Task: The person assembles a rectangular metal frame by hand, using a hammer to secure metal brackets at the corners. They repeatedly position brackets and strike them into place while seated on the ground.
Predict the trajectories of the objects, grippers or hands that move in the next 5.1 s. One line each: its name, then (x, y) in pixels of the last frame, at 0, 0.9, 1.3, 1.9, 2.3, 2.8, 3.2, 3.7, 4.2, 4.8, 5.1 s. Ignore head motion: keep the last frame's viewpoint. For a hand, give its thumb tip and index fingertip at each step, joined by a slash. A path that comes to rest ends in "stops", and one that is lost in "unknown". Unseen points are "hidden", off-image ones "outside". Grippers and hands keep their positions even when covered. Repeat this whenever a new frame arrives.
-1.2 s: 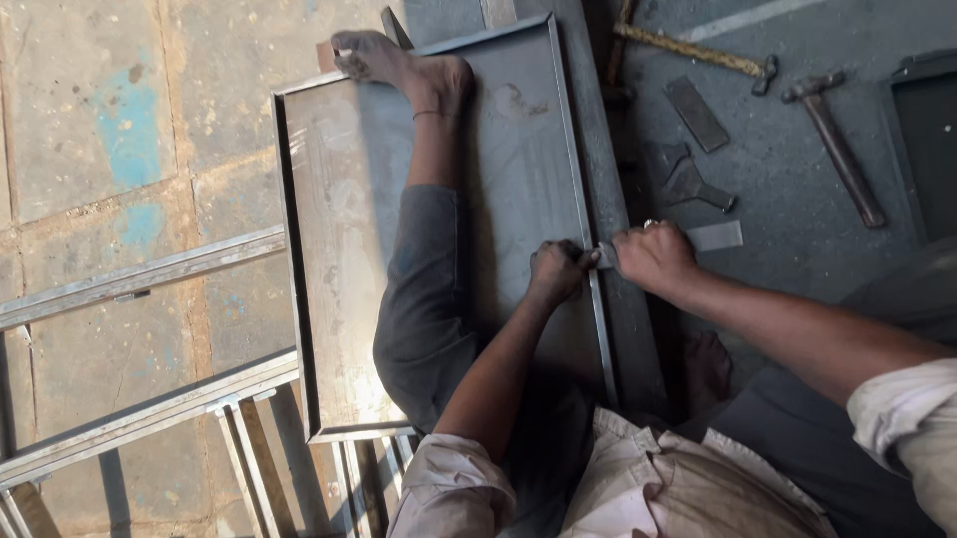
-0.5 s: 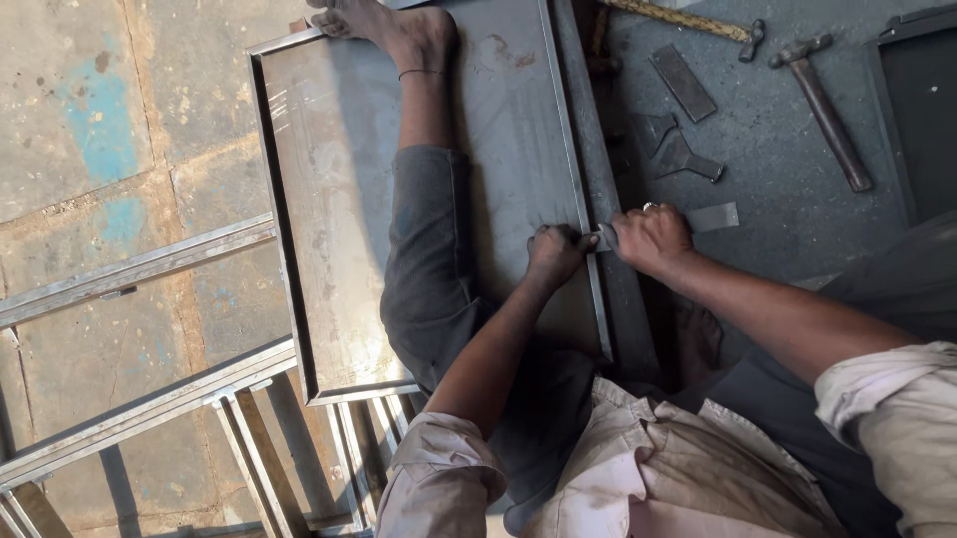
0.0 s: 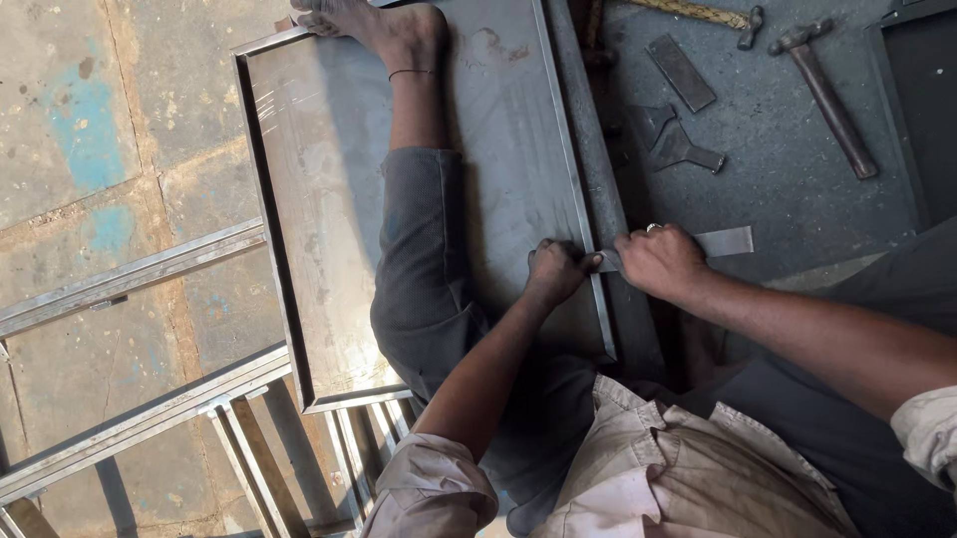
rectangular sheet-metal tray: (423, 194) (423, 194) (423, 194) (423, 194) (423, 194) (423, 194) (423, 194) (420, 281) (475, 346) (487, 331) (483, 277)
long flat steel strip: (680, 250) (694, 265) (695, 310) (687, 316) (680, 312) (681, 301) (695, 254) (758, 226) (752, 204) stops
left hand: (602, 247)/(580, 248) (614, 290)/(579, 283) (615, 316)/(581, 304) (611, 331)/(578, 316) (611, 330)/(575, 314) (603, 311)/(570, 313) (583, 268)/(566, 278) (584, 250)/(572, 243) (574, 333)/(557, 317) (613, 320)/(590, 301) (593, 263)/(572, 244)
right hand: (626, 240)/(635, 238) (644, 283)/(650, 280) (647, 306)/(651, 304) (644, 323)/(650, 321) (638, 321)/(642, 318) (633, 319)/(634, 318) (640, 274)/(654, 266) (666, 266)/(685, 251) (631, 271)/(644, 234) (626, 262)/(624, 216) (621, 250)/(619, 201)

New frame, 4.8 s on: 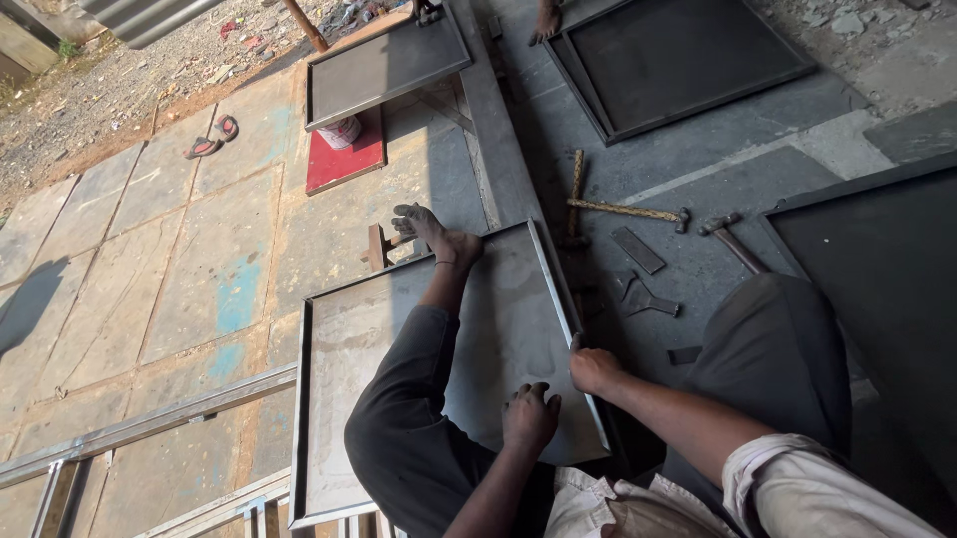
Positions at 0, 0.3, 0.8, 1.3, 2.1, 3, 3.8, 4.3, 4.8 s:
rectangular sheet-metal tray: (446, 366) (445, 348) (439, 332) (422, 307) stops
rectangular steel block: (639, 250) (639, 250) (639, 250) (639, 250) (639, 250) (563, 204) (536, 219) stops
small dark metal wedge: (622, 279) (622, 279) (622, 279) (622, 279) (622, 279) hidden (625, 264) (577, 219) (549, 261)
left hand: (557, 397)/(543, 385) (545, 355)/(531, 342) (539, 306)/(531, 309) (548, 301)/(541, 293) (534, 301)/(529, 295) (539, 308)/(532, 301) (537, 309)/(528, 285) (542, 316)/(521, 285) (513, 317)/(510, 303)
right hand: (581, 367)/(580, 333) (576, 356)/(574, 321) (556, 351)/(569, 306) (616, 292)/(623, 294) (630, 269)/(642, 251) (560, 214)/(574, 210) (615, 257)/(619, 238) (565, 207)/(567, 198) (536, 252)/(542, 246)

